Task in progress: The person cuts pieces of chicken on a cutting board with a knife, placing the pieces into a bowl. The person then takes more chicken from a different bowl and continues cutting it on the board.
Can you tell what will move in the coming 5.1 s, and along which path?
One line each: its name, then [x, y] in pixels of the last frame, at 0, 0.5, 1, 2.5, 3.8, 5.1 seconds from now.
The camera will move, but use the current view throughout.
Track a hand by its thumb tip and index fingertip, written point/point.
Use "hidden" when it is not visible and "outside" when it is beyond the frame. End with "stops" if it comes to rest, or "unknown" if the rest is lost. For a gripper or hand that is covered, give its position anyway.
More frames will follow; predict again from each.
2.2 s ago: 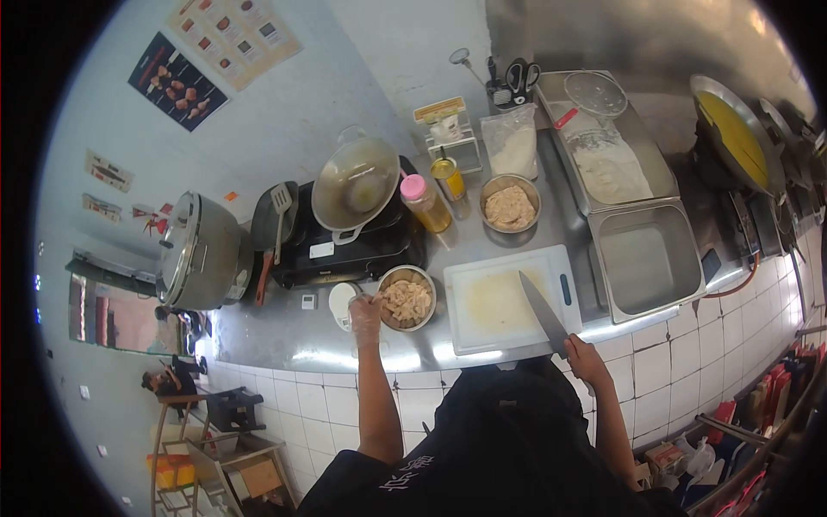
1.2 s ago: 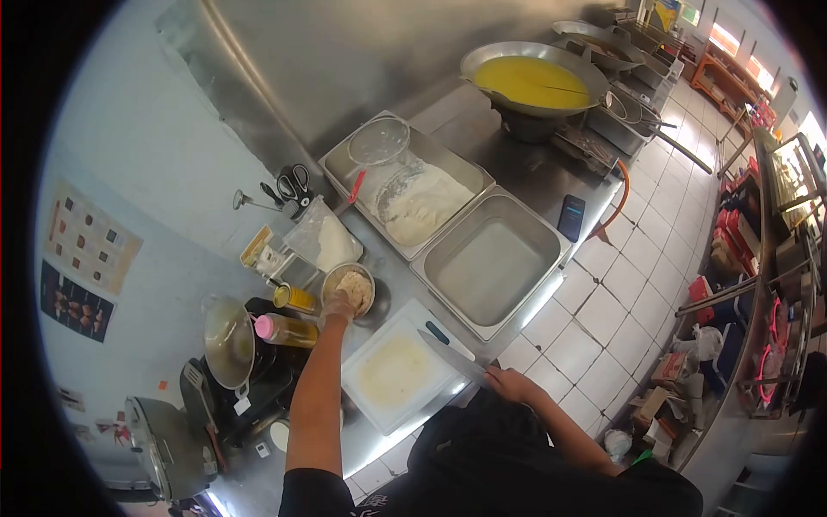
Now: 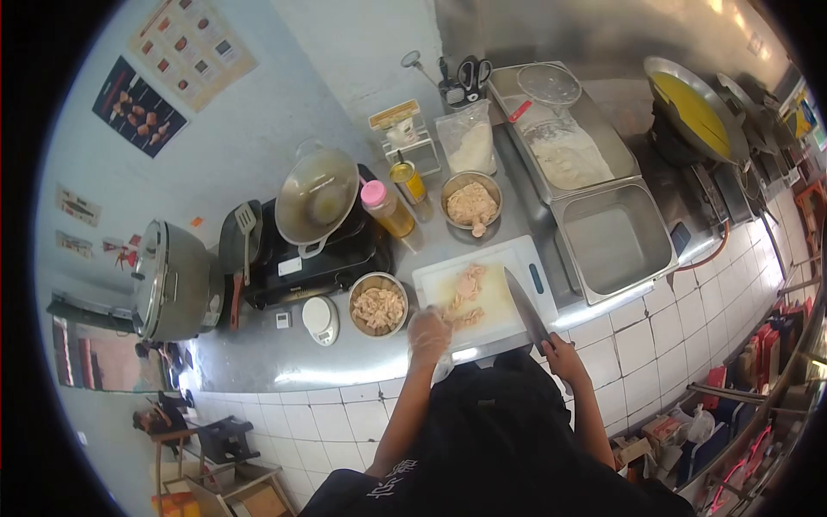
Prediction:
large kitchen knife: [531, 318] [524, 317] [530, 316] [500, 308] [488, 302] [510, 297]
raw chicken strip: [467, 319] [466, 321] [466, 321] [467, 313] [467, 302] [469, 321]
long raw chicken piece: [468, 284] [471, 278] [461, 238] [449, 189] stops
left hand: [446, 319]/[439, 312] [468, 276]/[467, 283] [452, 220]/[458, 228] [468, 312]/[465, 316] [480, 312]/[480, 304] [478, 319]/[468, 323]
right hand: [546, 342]/[550, 343] [538, 340]/[542, 341] [544, 341]/[547, 343] [516, 340]/[522, 334] [504, 340]/[509, 323] [521, 330]/[528, 322]

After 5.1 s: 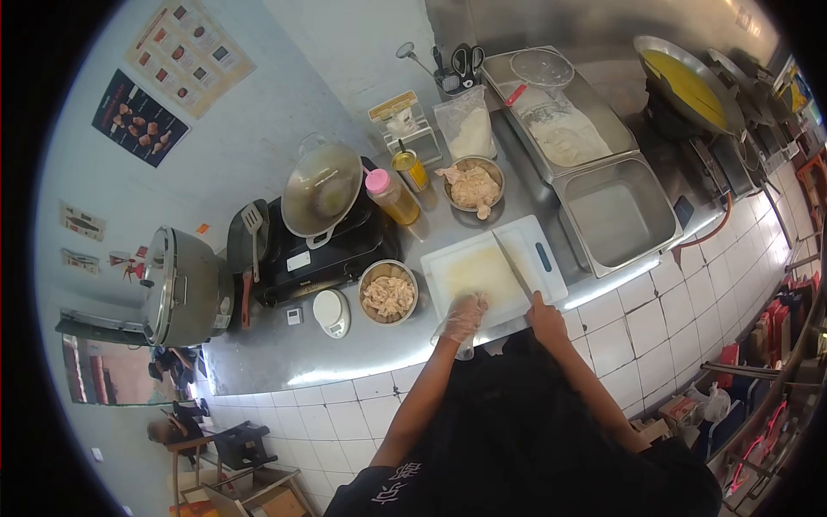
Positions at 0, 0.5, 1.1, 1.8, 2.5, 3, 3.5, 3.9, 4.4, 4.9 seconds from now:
large kitchen knife: [518, 275] [507, 281] [486, 298] [487, 306] [459, 274] [489, 298] [518, 277] [499, 291] [500, 289] [490, 297]
raw chicken strip: [479, 299] [477, 293] [462, 293] [466, 297] [473, 294] [457, 304] [482, 289] [468, 294] [477, 293] [483, 287]
left hand: [488, 300]/[479, 305] [472, 293]/[476, 298] [472, 306]/[465, 297] [468, 307]/[466, 302] [473, 305]/[476, 294] [459, 312]/[456, 306] [492, 289]/[486, 290] [453, 299]/[454, 294] [476, 311]/[473, 306] [480, 302]/[480, 294]
right hand: [531, 308]/[538, 300] [525, 316]/[530, 310] [512, 331]/[515, 323] [510, 336]/[515, 329] [479, 302]/[482, 291] [514, 328]/[519, 318] [533, 309]/[539, 304] [521, 324]/[526, 316] [520, 318]/[525, 312] [513, 331]/[519, 322]

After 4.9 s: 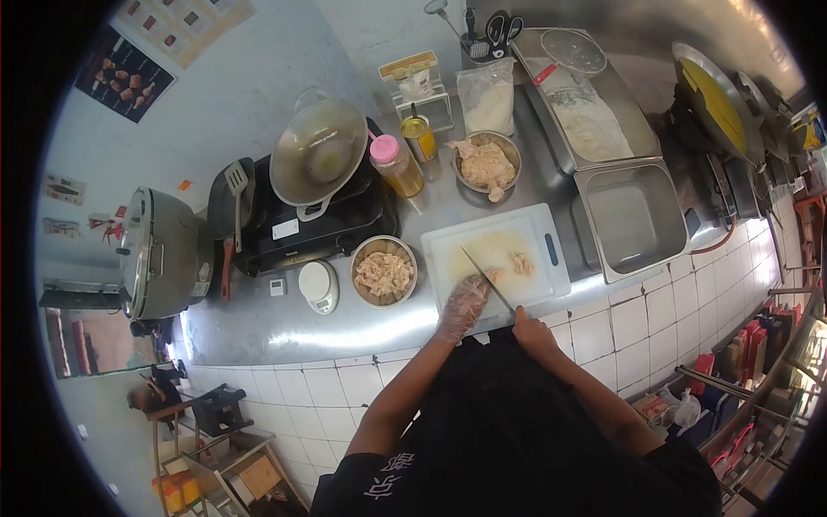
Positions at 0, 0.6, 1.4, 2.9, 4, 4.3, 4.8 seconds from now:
large kitchen knife: [494, 287] [487, 279] [513, 285] [558, 280] [548, 280] [541, 297] [555, 292]
raw chicken strip: [488, 277] [488, 275] [484, 278] [539, 267] hidden hidden hidden
raw chicken piece: [496, 193] [496, 193] [496, 193] [496, 193] [508, 190] [494, 189] [478, 154]
left hand: [484, 292]/[485, 283] [484, 291]/[483, 281] [493, 280]/[482, 282] [545, 279]/[537, 269] [512, 195]/[503, 184] [505, 182]/[513, 162] [485, 176]/[478, 171]
right hand: [515, 325]/[522, 317] [510, 317]/[515, 304] [536, 319]/[539, 311] [565, 314]/[569, 311] [564, 316]/[566, 310] [565, 326]/[567, 315] [575, 325]/[577, 313]

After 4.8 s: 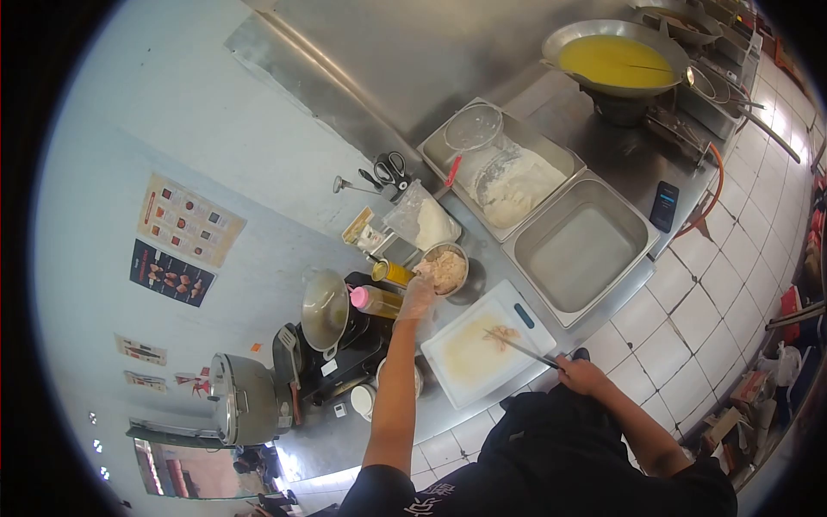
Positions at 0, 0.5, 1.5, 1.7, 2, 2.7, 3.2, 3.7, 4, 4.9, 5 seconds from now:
large kitchen knife: [529, 353] [508, 359] [483, 364] [487, 361] [484, 358] [481, 360] [478, 362] [472, 367] [487, 377] [478, 371] [473, 370]
raw chicken piece: [425, 271] [460, 373] [467, 365] [477, 365] [473, 365] [467, 374] [456, 375] [455, 377] [463, 372] [454, 376] [454, 376]
left hand: [433, 286]/[431, 284] [458, 360]/[464, 367] [479, 372]/[473, 366] [484, 370]/[478, 367] [472, 360]/[474, 361] [455, 369]/[461, 374] [448, 389]/[437, 379] [457, 393]/[457, 386] [464, 382]/[463, 377] [455, 374]/[452, 375] [460, 377]/[455, 380]
right hand: [560, 374]/[560, 362] [540, 376]/[539, 366] [508, 384]/[512, 378] [510, 383]/[514, 375] [508, 381]/[512, 372] [506, 384]/[510, 373] [505, 387]/[509, 378] [497, 390]/[501, 383] [512, 400]/[517, 388] [502, 392]/[507, 382] [499, 390]/[504, 380]

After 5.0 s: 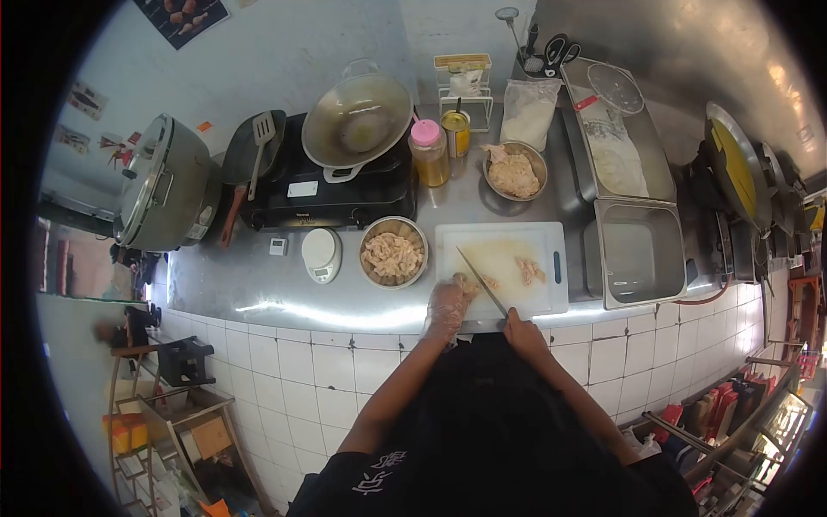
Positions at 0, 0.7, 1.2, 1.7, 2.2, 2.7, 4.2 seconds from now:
large kitchen knife: [487, 288] [522, 279] [515, 277] [496, 305] [471, 261] [497, 287] [503, 297]
raw chicken piece: [465, 284] [504, 284] [478, 288] [487, 285] [481, 283] [464, 291] [487, 278]
left hand: [474, 289]/[463, 288] [513, 283]/[509, 277] [459, 286]/[455, 282] [481, 293]/[481, 285] [479, 294]/[481, 288] [466, 290]/[459, 281] [485, 296]/[486, 284]
right hand: [505, 325]/[512, 317] [530, 317]/[535, 314] [523, 316]/[530, 309] [512, 339]/[517, 333] [484, 298]/[491, 287] [515, 326]/[522, 318] [517, 337]/[523, 330]

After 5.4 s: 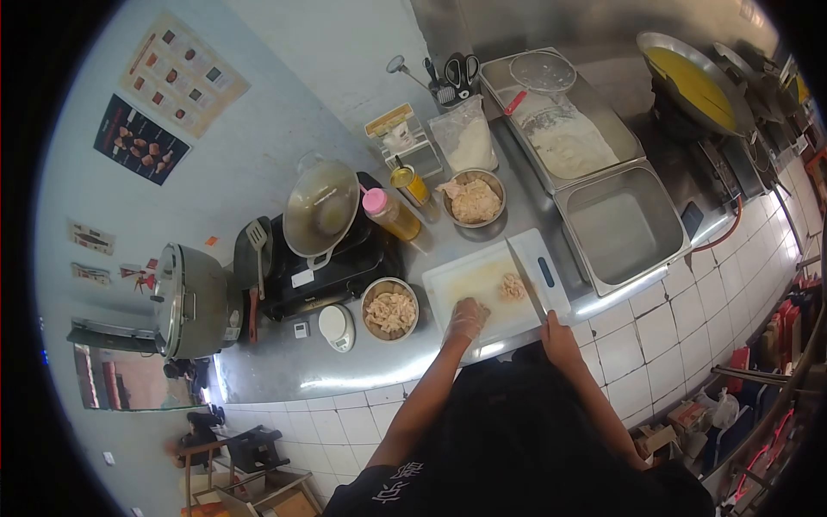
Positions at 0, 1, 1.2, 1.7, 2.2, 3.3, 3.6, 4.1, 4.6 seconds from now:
large kitchen knife: [530, 287] [530, 301] [533, 299] [554, 297] [510, 299] [497, 312] [507, 315] [475, 282] [511, 317]
long raw chicken piece: [452, 189] [454, 190] [458, 189] [477, 278] [482, 284] [476, 309] [490, 296] [486, 299] [477, 313]
left hand: [491, 308]/[480, 307] [439, 194]/[432, 194] [455, 188]/[447, 192] [460, 292]/[451, 291] [490, 287]/[479, 282] [474, 332]/[475, 319] [489, 310]/[491, 297] [489, 312]/[489, 302] [474, 326]/[471, 322]
right hand: [543, 325]/[549, 320] [550, 334]/[555, 329] [552, 334]/[556, 330] [568, 333]/[573, 329] [528, 333]/[534, 329] [521, 347]/[527, 339] [527, 350]/[534, 340] [497, 317]/[503, 305] [535, 349]/[540, 340]

